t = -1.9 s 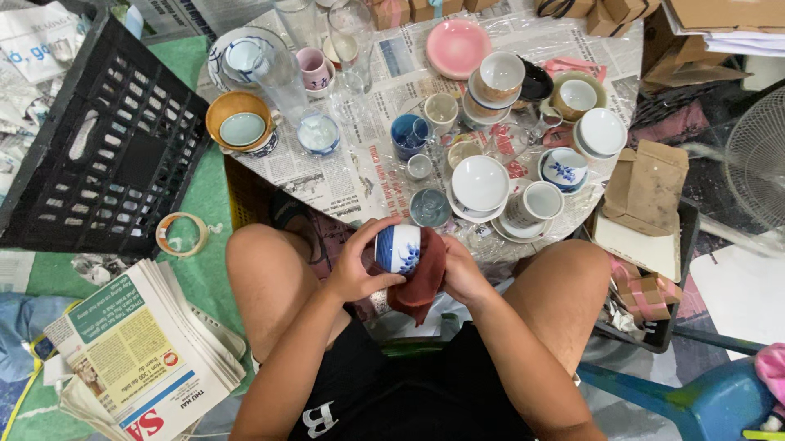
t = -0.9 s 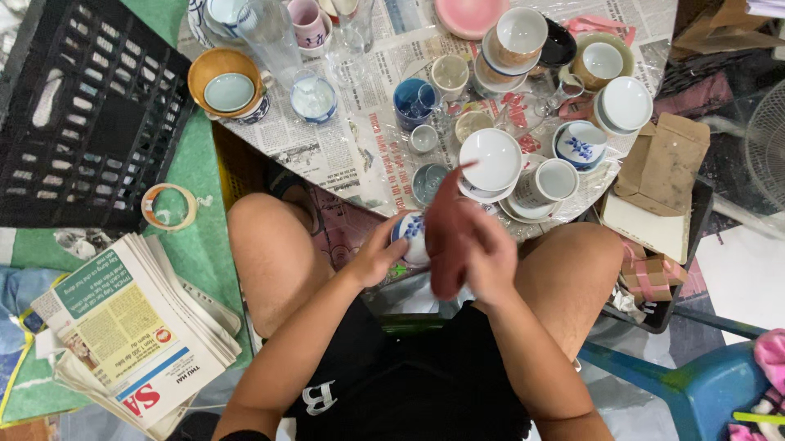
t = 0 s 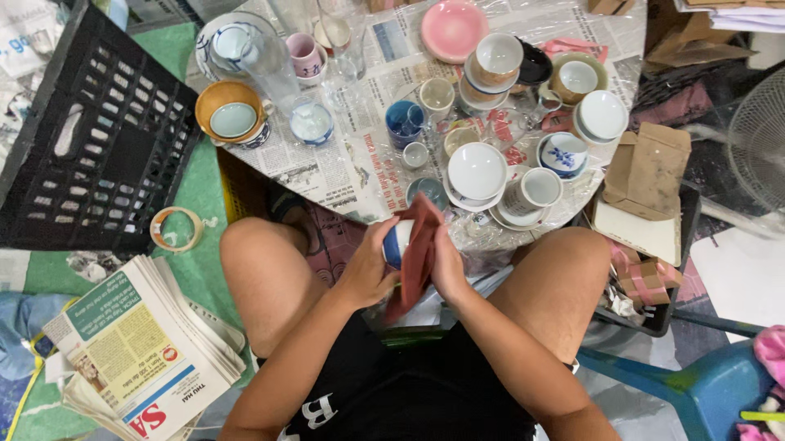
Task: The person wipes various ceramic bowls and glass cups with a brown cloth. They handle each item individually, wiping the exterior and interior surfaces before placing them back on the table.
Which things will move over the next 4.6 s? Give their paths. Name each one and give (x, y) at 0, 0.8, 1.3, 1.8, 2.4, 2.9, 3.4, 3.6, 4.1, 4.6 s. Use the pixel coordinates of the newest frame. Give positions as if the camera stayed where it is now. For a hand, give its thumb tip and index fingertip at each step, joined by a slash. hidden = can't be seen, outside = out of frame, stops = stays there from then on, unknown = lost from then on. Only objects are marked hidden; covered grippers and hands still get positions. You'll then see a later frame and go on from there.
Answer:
blue and white ceramic cup: (397, 244) (399, 230) (401, 240) (389, 244) (402, 240) (396, 240) (385, 224) (391, 233) hidden hidden
reddish-brown cloth: (418, 255) (398, 262) (416, 278) (398, 271) (418, 274) (413, 272) (445, 226) (447, 222) (380, 252) (390, 261)
left hand: (408, 271)/(391, 218) (408, 253)/(409, 227) (399, 265)/(397, 214) (379, 239)/(391, 225) (390, 262)/(397, 219) (382, 237)/(396, 228) (368, 243)/(392, 213) (391, 258)/(400, 215) (389, 244)/(400, 211) (398, 252)/(418, 224)
right hand: (446, 222)/(423, 197) (416, 261)/(412, 254) (409, 264)/(405, 255) (393, 274)/(387, 259) (411, 259)/(402, 250) (417, 254)/(406, 243) (465, 208)/(449, 197) (448, 226)/(436, 206) (406, 246)/(400, 214) (422, 231)/(425, 224)

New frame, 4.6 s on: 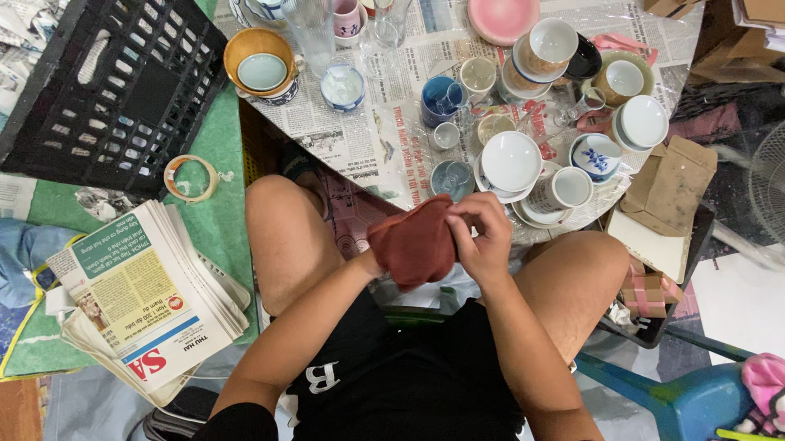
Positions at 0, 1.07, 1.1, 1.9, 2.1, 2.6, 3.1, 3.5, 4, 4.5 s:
reddish-brown cloth: (415, 243) (411, 236) (409, 235) (388, 242) (391, 240) (420, 215) (432, 244) (425, 238) (426, 218) (416, 227)
left hand: (423, 234)/(444, 208) (412, 226)/(436, 225) (414, 227)/(437, 226) (421, 238)/(434, 217) (425, 242)/(430, 218) (415, 236)/(402, 183) (420, 246)/(417, 198) (416, 243)/(410, 187) (419, 238)/(419, 209) (420, 227)/(423, 199)
right hand: (451, 216)/(456, 210) (410, 246)/(414, 205) (414, 244)/(414, 205) (398, 247)/(400, 205) (415, 232)/(409, 206) (453, 200)/(430, 184) (450, 200)/(423, 206) (449, 202)/(420, 206) (431, 225)/(438, 194) (437, 225)/(437, 198)

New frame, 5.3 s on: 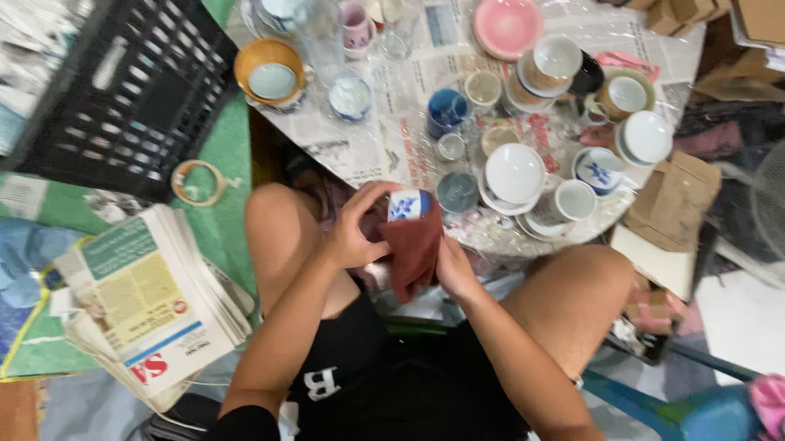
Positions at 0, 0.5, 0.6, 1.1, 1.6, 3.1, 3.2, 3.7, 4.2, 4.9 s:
blue and white ceramic cup: (408, 206) (324, 128) (327, 125) (327, 119) (320, 125) stops
reddish-brown cloth: (415, 247) (411, 254) (411, 253) (418, 254) (431, 246) (443, 238) (451, 237) (433, 225) (434, 243) (467, 214)
small clear stemmed glass: (456, 111) (456, 111) (456, 111) (456, 111) (456, 111) (420, 174) (408, 188) (412, 212) (403, 229) (430, 232)
left hand: (397, 242)/(399, 187) (336, 151)/(312, 115) (338, 147)/(312, 112) (338, 140)/(307, 97) (399, 132)/(395, 108) (407, 147)/(416, 126) (402, 164)/(407, 143) (432, 231)/(427, 192) (431, 234)/(413, 215) (426, 208)/(444, 236)
right hand: (439, 227)/(419, 232) (447, 231)/(416, 231) (449, 232)/(418, 232) (458, 232)/(426, 230) (474, 235)/(444, 228) (480, 227)/(456, 217) (489, 224)/(465, 212) (432, 253)/(450, 196) (433, 262)/(433, 215) (453, 227)/(478, 214)

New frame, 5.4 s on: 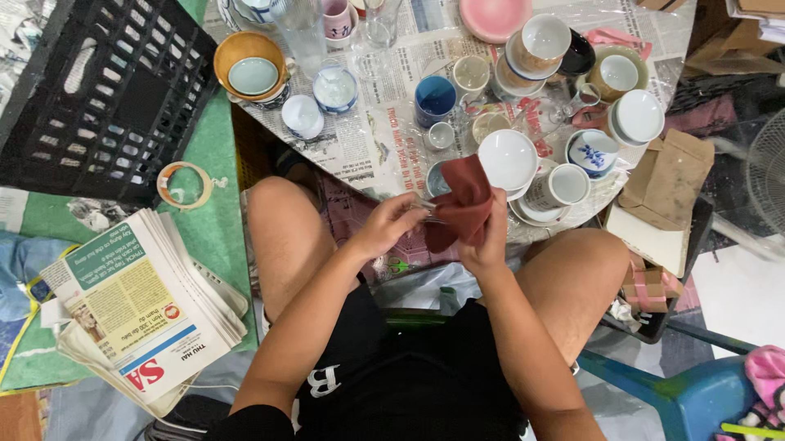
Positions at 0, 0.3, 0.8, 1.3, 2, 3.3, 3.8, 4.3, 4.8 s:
reddish-brown cloth: (461, 203) (466, 200) (487, 199) (487, 227) (458, 220) (438, 214) (415, 252) (461, 210) (457, 205)
small clear stemmed glass: (423, 212) (427, 209) (424, 204) (405, 196) (418, 207) (408, 211) (405, 207) (417, 210) (417, 214)
left hand: (422, 213)/(423, 216) (429, 226)/(426, 193) (404, 203)/(409, 190) (364, 186)/(382, 181) (406, 208)/(410, 197) (418, 223)/(417, 203) (399, 208)/(406, 190) (426, 217)/(413, 204) (426, 220)/(410, 210)
right hand: (462, 210)/(473, 179) (465, 199)/(469, 169) (539, 209)/(503, 180) (559, 206)/(481, 177) (451, 240)/(441, 204) (436, 224)/(438, 200) (427, 230)/(416, 226) (457, 209)/(462, 187) (453, 211)/(454, 197)

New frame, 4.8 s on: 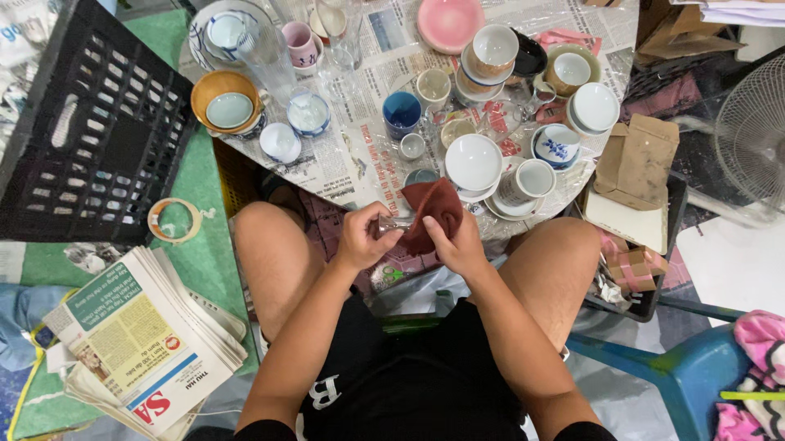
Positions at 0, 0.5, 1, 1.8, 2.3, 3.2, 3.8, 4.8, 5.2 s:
reddish-brown cloth: (432, 213) (434, 227) (438, 227) (420, 234) (442, 229) (438, 229) (430, 229) (418, 234) (392, 266)
small clear stemmed glass: (392, 225) (399, 221) (403, 220) (393, 213) (417, 213) (410, 216) (403, 213) (391, 196) (396, 215)
left hand: (402, 231)/(387, 222) (409, 230)/(399, 204) (381, 205)/(397, 199) (375, 210)/(385, 196) (398, 235)/(384, 193) (319, 219)/(359, 179) (265, 181)/(329, 151) (366, 189)/(377, 177) (390, 209)/(400, 199)
right hand: (428, 219)/(429, 205) (458, 208)/(444, 194) (461, 221)/(444, 197) (434, 234)/(434, 216) (463, 208)/(455, 188) (457, 215)/(457, 188) (445, 214)/(443, 188) (441, 208)/(425, 196) (412, 225)/(391, 230)

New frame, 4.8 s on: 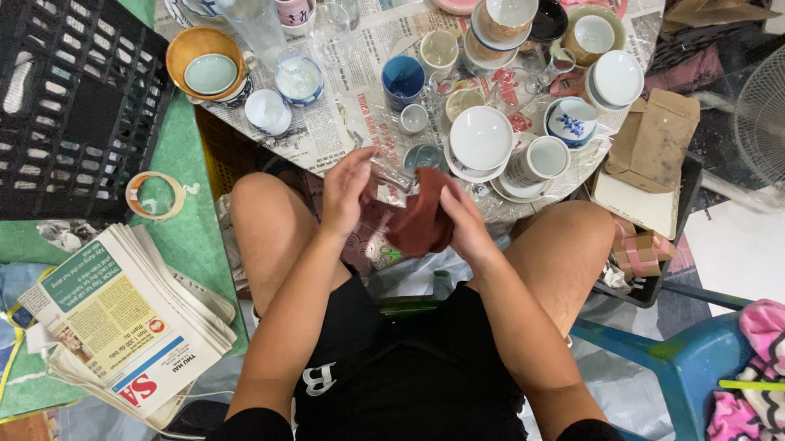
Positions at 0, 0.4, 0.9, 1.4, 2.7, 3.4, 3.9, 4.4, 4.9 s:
reddish-brown cloth: (421, 217) (392, 250) (420, 222) (429, 201) (433, 198) (484, 190) (411, 220) (398, 229) (405, 234)
small clear stemmed glass: (392, 175) (397, 196) (387, 206) (407, 214) (435, 247) (400, 214) (392, 216) (372, 217) (380, 221)
left hand: (366, 168)/(378, 154) (391, 191)/(402, 180) (393, 211)/(377, 200) (396, 206)/(385, 226) (434, 234)/(435, 212) (396, 202)/(407, 193) (417, 220)/(417, 205) (389, 218)/(386, 205) (396, 228)/(379, 212)
right hand: (446, 190)/(429, 175) (415, 207)/(391, 212) (413, 204)/(412, 196) (443, 191)/(440, 189) (435, 184)/(427, 195) (548, 212)/(480, 171) (410, 233)/(415, 180) (405, 232)/(403, 192) (404, 243)/(401, 206)

